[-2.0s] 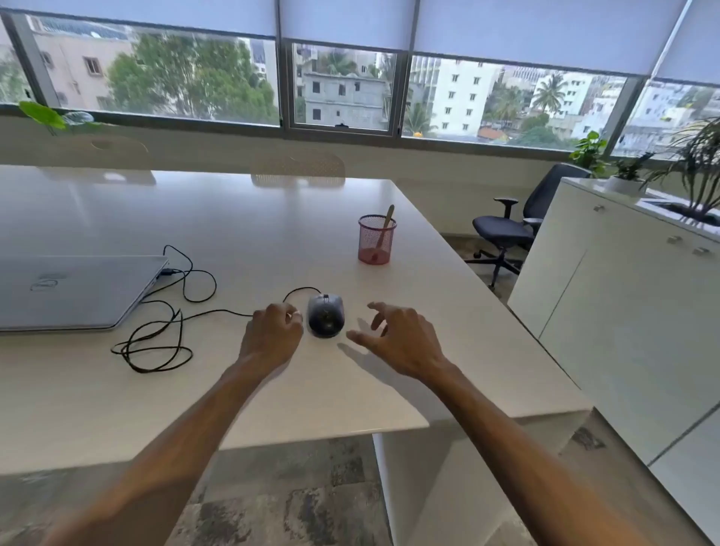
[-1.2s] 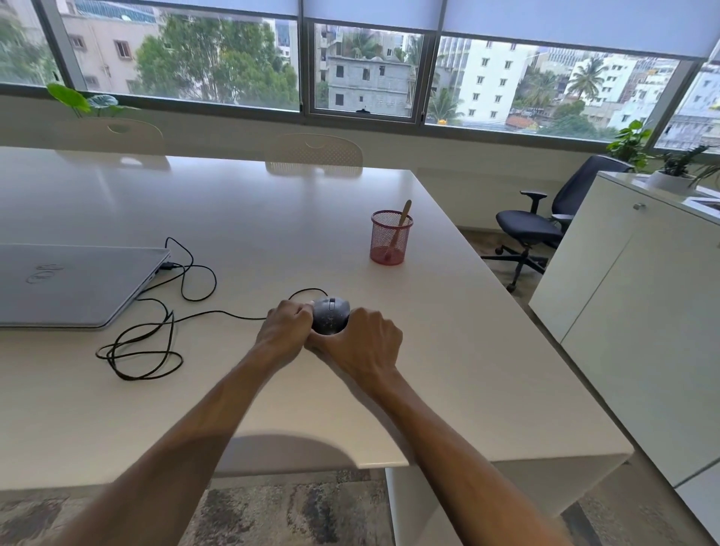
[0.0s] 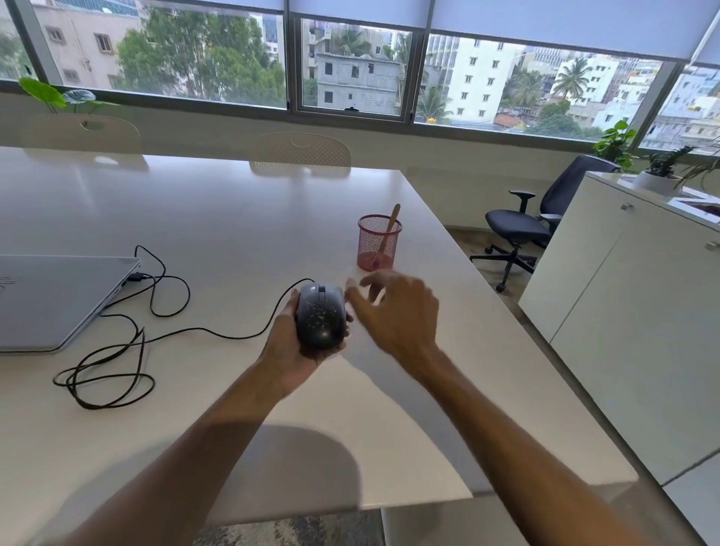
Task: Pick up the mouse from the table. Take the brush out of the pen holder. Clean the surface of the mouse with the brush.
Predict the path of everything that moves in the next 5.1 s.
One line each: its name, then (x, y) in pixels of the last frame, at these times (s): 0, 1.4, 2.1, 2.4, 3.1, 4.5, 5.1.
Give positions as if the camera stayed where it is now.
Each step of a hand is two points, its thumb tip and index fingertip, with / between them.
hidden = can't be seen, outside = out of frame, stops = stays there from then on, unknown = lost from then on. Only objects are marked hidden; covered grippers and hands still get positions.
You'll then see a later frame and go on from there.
black wired computer mouse: (321, 317) (323, 303) (319, 371) (320, 433) outside outside outside
small wooden-handled brush: (388, 232) (415, 188) (434, 282) (459, 361) outside outside outside
left hand: (307, 288)/(342, 299) (312, 271)/(351, 287) (299, 327)/(356, 347) (298, 377)/(363, 388) outside outside outside
right hand: (348, 275)/(359, 284) (436, 165)/(431, 170) (452, 263)/(443, 266) (479, 330)/(470, 332) outside outside outside

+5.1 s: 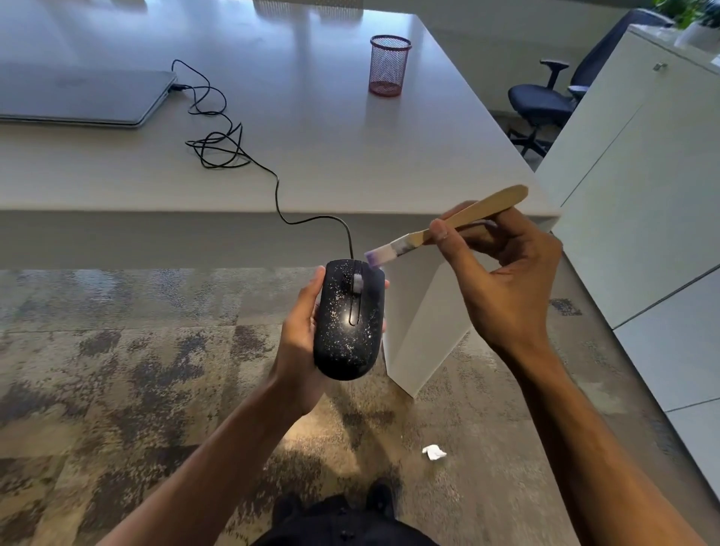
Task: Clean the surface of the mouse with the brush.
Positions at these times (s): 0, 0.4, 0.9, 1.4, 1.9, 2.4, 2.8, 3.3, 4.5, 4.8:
black wired computer mouse: (349, 319) (348, 314) (349, 308) (351, 304) (354, 300) (355, 290) (357, 288) (361, 292) (365, 307) (368, 313)
small wooden-handled brush: (447, 226) (454, 254) (442, 286) (454, 297) (478, 308) (473, 316) (458, 326) (413, 339) (443, 285) (445, 249)
left hand: (323, 272)/(376, 281) (320, 268)/(376, 276) (322, 264)/(372, 271) (320, 261)/(371, 265) (325, 256)/(370, 263) (325, 247)/(369, 254) (324, 246)/(370, 253) (326, 252)/(373, 258) (331, 263)/(379, 266) (337, 268)/(382, 274)
right hand: (434, 221)/(442, 208) (444, 253)/(450, 242) (436, 281)/(445, 268) (453, 292)/(460, 278) (472, 305)/(481, 292) (464, 316)/(471, 305) (454, 321)/(462, 308) (407, 339)/(411, 322) (432, 283)/(438, 267) (434, 248)/(441, 230)

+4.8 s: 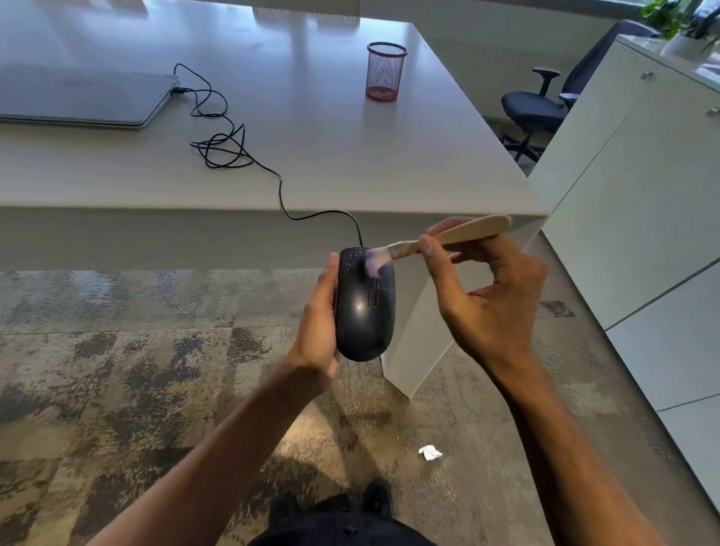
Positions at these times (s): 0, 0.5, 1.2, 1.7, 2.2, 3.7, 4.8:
black wired computer mouse: (366, 304) (359, 306) (345, 302) (363, 295) (368, 288) (359, 282) (364, 289)
small wooden-handled brush: (439, 240) (418, 233) (428, 226) (461, 212) (454, 234) (411, 313) (490, 273)
left hand: (337, 261)/(379, 267) (332, 262)/(370, 266) (321, 259)/(361, 266) (336, 254)/(376, 257) (341, 248)/(379, 251) (329, 245)/(373, 254) (337, 247)/(388, 255)
right hand: (428, 239)/(435, 222) (410, 228)/(416, 212) (420, 217)/(423, 209) (456, 202)/(459, 195) (456, 223)/(457, 215) (399, 319)/(401, 305) (479, 265)/(484, 258)

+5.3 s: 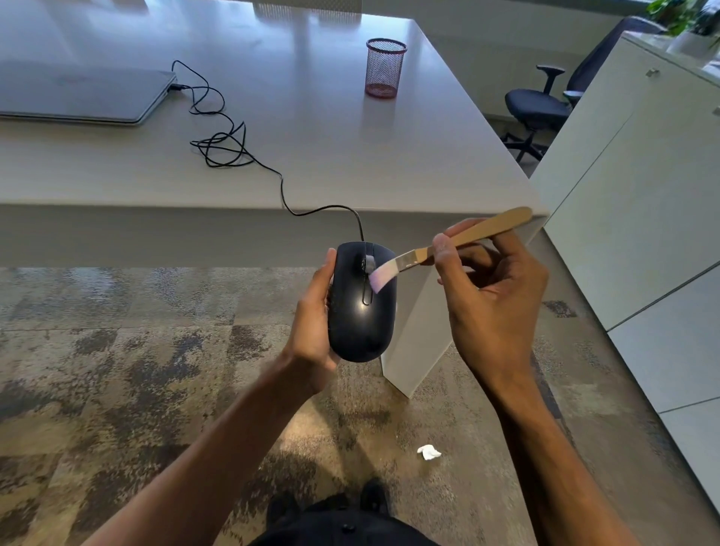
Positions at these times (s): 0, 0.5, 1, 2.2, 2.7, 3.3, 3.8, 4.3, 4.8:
black wired computer mouse: (362, 301) (361, 301) (370, 299) (388, 306) (385, 304) (383, 311) (379, 314) (372, 312) (370, 306)
small wooden-handled brush: (451, 244) (459, 231) (445, 269) (443, 261) (454, 253) (442, 256) (485, 233) (486, 227) (478, 244)
left hand: (336, 257)/(376, 266) (333, 255)/(374, 268) (343, 255)/(381, 264) (360, 258)/(393, 261) (355, 258)/(393, 262) (355, 265)/(392, 266) (352, 267)/(393, 274) (351, 262)/(393, 278) (347, 261)/(381, 272)
right hand: (443, 233)/(447, 226) (449, 217)/(457, 208) (422, 260)/(434, 250) (429, 257)/(445, 245) (443, 251)/(460, 238) (439, 246)/(452, 232) (474, 226)/(485, 215) (472, 221)/(474, 210) (464, 240)/(472, 223)

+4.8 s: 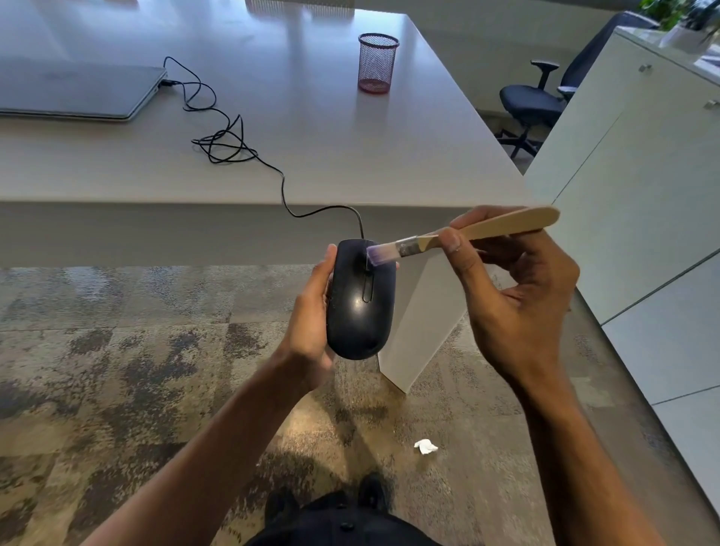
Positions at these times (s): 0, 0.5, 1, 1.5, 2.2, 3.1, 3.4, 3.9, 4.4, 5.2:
black wired computer mouse: (361, 298) (360, 297) (363, 291) (362, 292) (361, 290) (363, 283) (359, 277) (358, 277) (361, 276) (365, 296)
small wooden-handled brush: (464, 234) (463, 243) (454, 241) (459, 237) (448, 258) (460, 244) (443, 261) (430, 288) (406, 328) (479, 265)
left hand: (338, 253)/(372, 265) (338, 251)/(377, 261) (337, 245)/(380, 255) (334, 246)/(379, 257) (332, 244)/(377, 251) (332, 240)/(377, 247) (328, 236)/(375, 246) (329, 237)/(372, 244) (334, 232)/(377, 249) (347, 244)/(396, 260)
right hand: (450, 230)/(458, 213) (440, 247)/(442, 230) (439, 233)/(452, 224) (439, 229)/(451, 222) (430, 250)/(440, 237) (437, 238)/(451, 228) (425, 259)/(432, 245) (427, 279)/(432, 266) (394, 329)/(396, 318) (475, 259)/(479, 247)

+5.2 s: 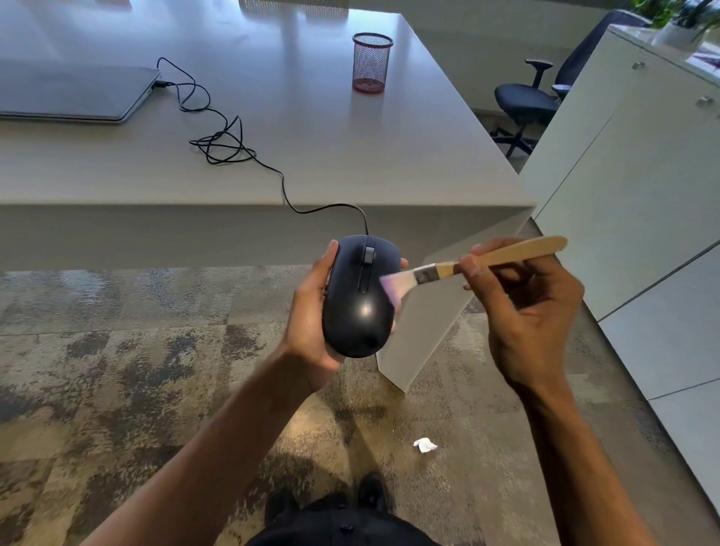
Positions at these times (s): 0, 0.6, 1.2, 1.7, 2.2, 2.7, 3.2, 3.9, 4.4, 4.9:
black wired computer mouse: (361, 295) (365, 305) (370, 303) (370, 308) (367, 304) (362, 303) (360, 301) (368, 305) stops
small wooden-handled brush: (474, 262) (466, 236) (416, 275) (454, 212) (459, 215) (459, 224) (479, 228) (477, 233) (474, 242) (439, 252)
left hand: (342, 243)/(391, 259) (345, 252)/(396, 270) (344, 253)/(390, 270) (343, 261)/(393, 273) (344, 255)/(392, 263) (339, 252)/(388, 270) (336, 252)/(387, 266) (341, 257)/(388, 268) (341, 258)/(389, 269) (341, 256)/(376, 264)
right hand: (470, 257)/(474, 244) (456, 227)/(460, 218) (404, 271)/(403, 258) (437, 207)/(443, 197) (451, 205)/(454, 200) (460, 209)/(464, 202) (475, 213)/(480, 204) (471, 217)/(478, 214) (455, 229)/(476, 216) (422, 247)/(441, 240)

